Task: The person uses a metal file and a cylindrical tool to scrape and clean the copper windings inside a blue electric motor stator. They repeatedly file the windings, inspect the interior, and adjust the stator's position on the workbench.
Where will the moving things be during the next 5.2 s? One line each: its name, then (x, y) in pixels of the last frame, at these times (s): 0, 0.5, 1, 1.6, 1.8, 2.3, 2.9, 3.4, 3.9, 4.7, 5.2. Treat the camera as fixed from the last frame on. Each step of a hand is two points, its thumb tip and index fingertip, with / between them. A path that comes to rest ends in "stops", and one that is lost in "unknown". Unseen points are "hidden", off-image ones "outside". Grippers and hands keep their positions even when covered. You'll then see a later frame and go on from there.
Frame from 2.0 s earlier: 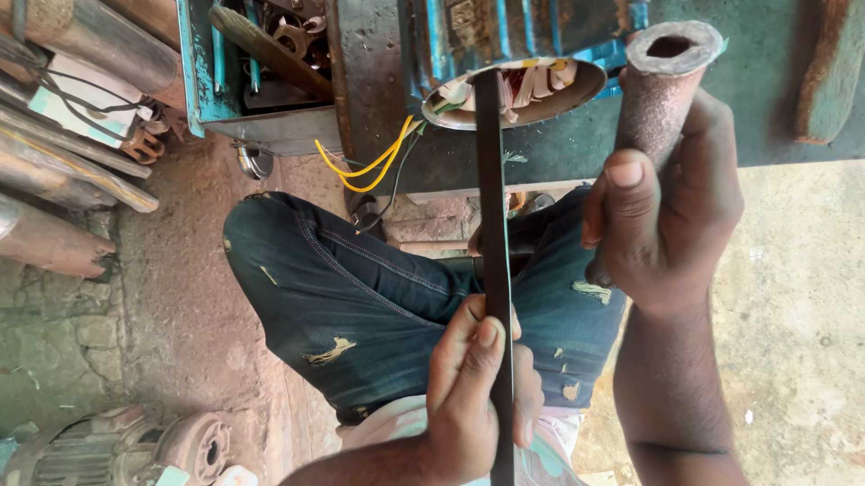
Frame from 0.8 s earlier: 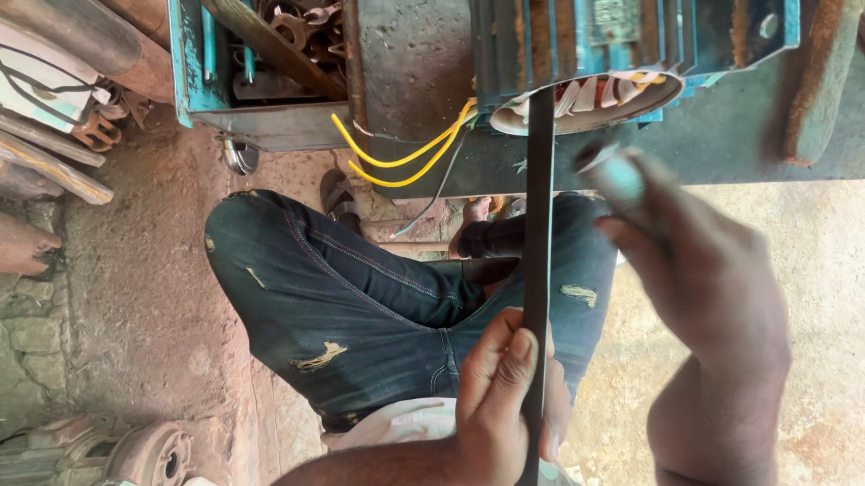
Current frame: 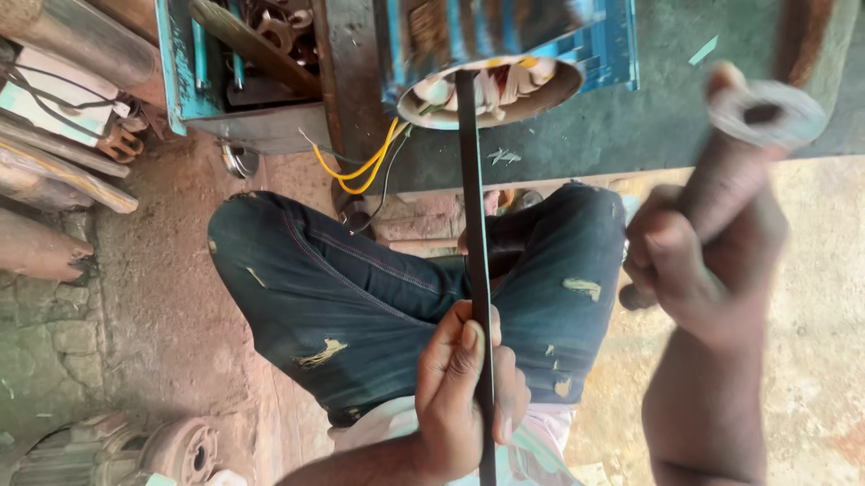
blue finned motor stator: (493, 30) (482, 34) (485, 29) (489, 20) (489, 20) (492, 11) (570, 11) (571, 4) stops
flat metal file blade: (480, 277) (494, 281) (493, 280) (491, 287) (520, 280) (526, 277) (558, 298) (573, 289) (585, 285) (578, 286) (570, 279)
rusty cylindrical metal tool: (710, 203) (608, 170) (611, 169) (638, 174) (727, 146) (690, 119) (707, 144) (777, 198) outside (658, 196) (738, 193)
left hand: (463, 325)/(498, 339) (480, 327)/(510, 344) (474, 327)/(506, 348) (472, 330)/(507, 344) (495, 342)/(527, 359) (507, 340)/(541, 354) (534, 359)/(562, 382) (555, 351)/(582, 385) (569, 312)/(596, 356) (561, 314)/(592, 356) (561, 300)/(581, 343)
right hand: (661, 220)/(688, 120) (580, 209)/(596, 79) (580, 207)/(595, 107) (588, 176)/(624, 92) (639, 114)/(682, 43) (631, 114)/(653, 73) (655, 152)/(686, 98) (706, 184)/(749, 139) (805, 240)/(851, 180) (623, 208)/(636, 117) (675, 186)/(709, 82)

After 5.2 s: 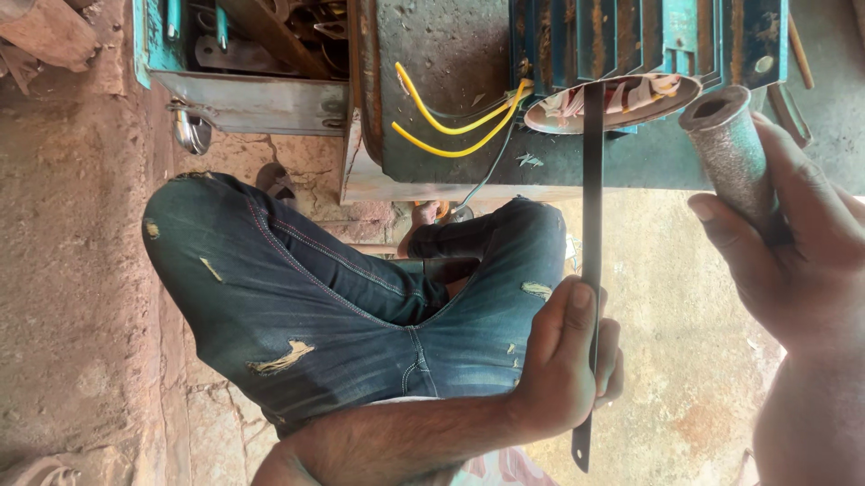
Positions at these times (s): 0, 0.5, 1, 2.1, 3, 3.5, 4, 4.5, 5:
flat metal file blade: (592, 270) (558, 262) (530, 255) (520, 247) (512, 253) (504, 262) (498, 263) (497, 261) (510, 261)
rusty cylindrical metal tool: (757, 203) (697, 219) (581, 322) (513, 320) (521, 316) (516, 316) (512, 325) stops
left hand: (584, 288)/(599, 326) (548, 292)/(553, 309) (526, 282)/(531, 310) (516, 274)/(517, 307) (514, 281)/(512, 309) (510, 282)/(506, 312) (504, 284)/(500, 311) (502, 289)/(497, 315) (513, 300)/(512, 324)
right hand: (700, 195)/(750, 117) (651, 232)/(704, 171) (559, 293)/(569, 316) (489, 331)/(503, 314) (498, 319)/(508, 305) (494, 326)/(506, 304) (491, 336)/(506, 310) (489, 342)/(500, 315) (493, 344)/(504, 313)

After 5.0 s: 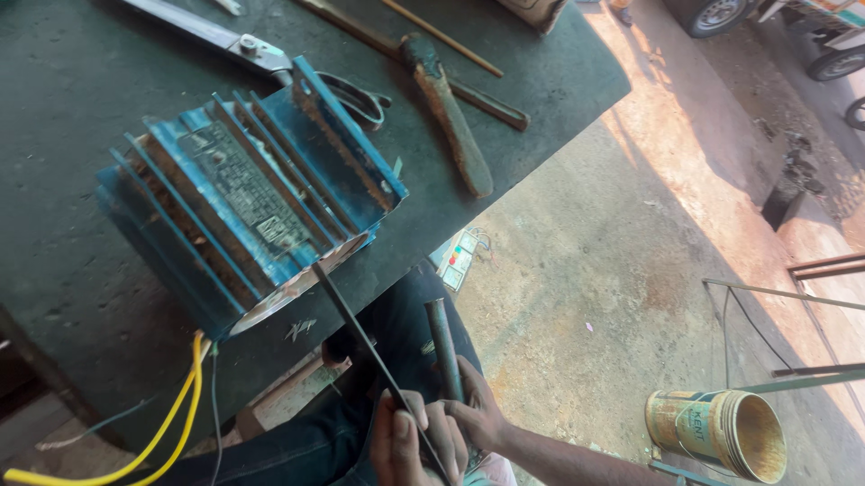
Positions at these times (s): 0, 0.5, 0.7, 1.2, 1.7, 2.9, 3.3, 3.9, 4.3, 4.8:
flat metal file blade: (380, 367) (410, 378) (418, 371) (435, 343) (416, 380) (428, 385) (430, 390) (432, 369) (436, 359) (426, 373)
rusty cylindrical metal tool: (449, 371) (454, 344) (456, 333) (466, 351) (472, 331) (581, 282) (606, 224) (440, 276) (565, 173) (529, 159)
left hand: (405, 407)/(427, 415) (426, 422)/(453, 418) (433, 418)/(458, 401) (469, 423)/(475, 380) (421, 428)/(470, 427) (428, 415)/(478, 419) (423, 415)/(481, 424) (439, 399)/(489, 404) (438, 390)/(489, 394) (423, 390)/(481, 419)
right hand: (445, 407)/(437, 364) (463, 399)/(453, 375) (475, 395)/(465, 373) (492, 381)/(483, 365) (497, 352)/(489, 339) (552, 317)/(554, 243) (553, 265)/(560, 218) (466, 298)/(416, 252) (552, 217)/(536, 163) (530, 238)/(489, 168)

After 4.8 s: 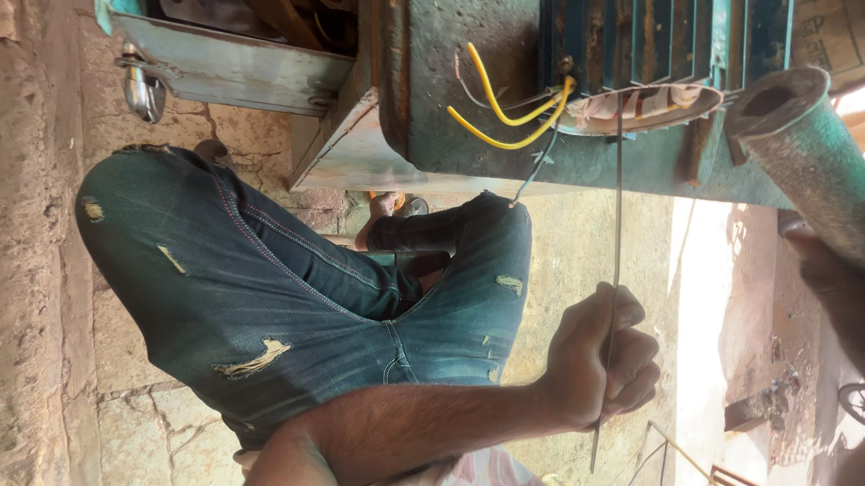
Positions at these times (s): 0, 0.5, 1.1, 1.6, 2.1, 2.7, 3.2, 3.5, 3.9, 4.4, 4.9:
flat metal file blade: (618, 270) (606, 270) (665, 313) (610, 303) (616, 243) (633, 249) (630, 248) (618, 242) (618, 241) (614, 245) (623, 246)
rusty cylindrical metal tool: (831, 196) (697, 202) (739, 315) (695, 279) (739, 289) (756, 215) (770, 149) (783, 145) (784, 124) (750, 160) (759, 154)
left hand: (600, 281)/(630, 328) (593, 293)/(619, 334) (612, 368)/(615, 378) (589, 352)/(598, 377) (603, 260)/(622, 296) (619, 256)/(631, 311) (620, 271)/(631, 317) (609, 260)/(626, 306) (605, 250)/(617, 307) (605, 245)/(610, 309) (613, 247)/(613, 313)
right hand: (756, 249)/(790, 184) (703, 252)/(703, 180) (699, 333)/(704, 298) (663, 297)/(670, 276) (704, 297)/(729, 276) (729, 253)/(750, 246) (697, 214)/(722, 190) (732, 222)/(755, 190) (735, 231)/(757, 194) (732, 204)/(750, 163) (715, 209)/(733, 183)

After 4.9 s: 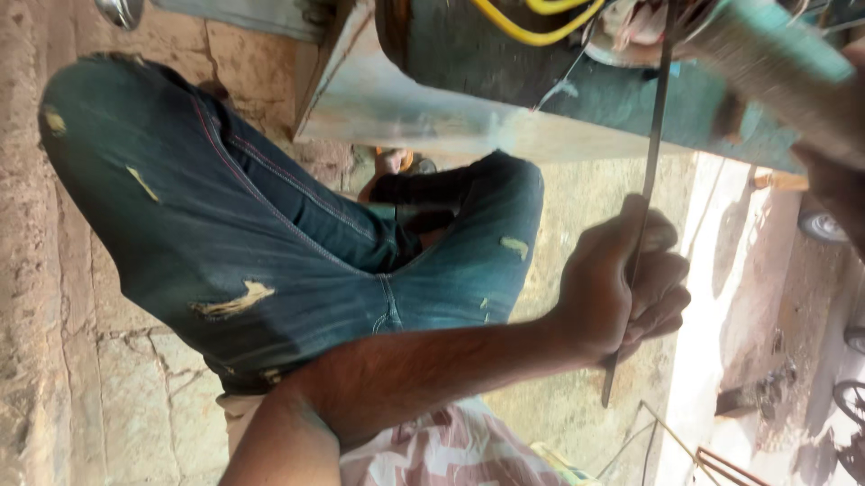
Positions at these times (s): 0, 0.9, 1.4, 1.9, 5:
blue finned motor stator: (649, 16) (649, 16) outside outside outside
flat metal file blade: (647, 196) (710, 312) (727, 265) (632, 293) outside
rusty cylindrical metal tool: (811, 94) (779, 273) (766, 283) (670, 274) outside
left hand: (636, 198)/(632, 272) (665, 298)/(642, 278) unknown
right hand: (752, 161)/(776, 131) (757, 258)/(723, 287) (723, 264)/(715, 264) (629, 269)/(638, 267) (570, 35)/outside

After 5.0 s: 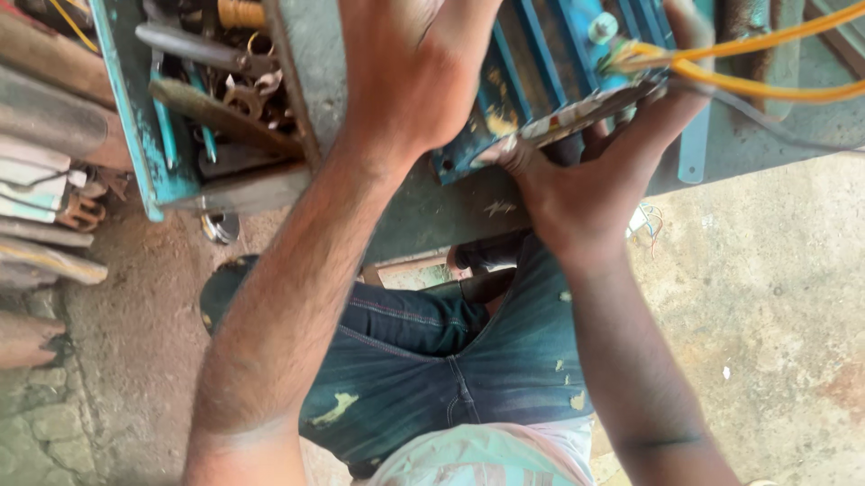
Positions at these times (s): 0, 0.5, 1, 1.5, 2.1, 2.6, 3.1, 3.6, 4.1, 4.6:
blue finned motor stator: (554, 68) (577, 31) outside outside outside outside outside outside (573, 35) (534, 68)
right hand: (501, 143)/(678, 68) (654, 19)/outside outside outside outside outside outside (741, 2)/outside (692, 18)/outside (628, 47)/outside

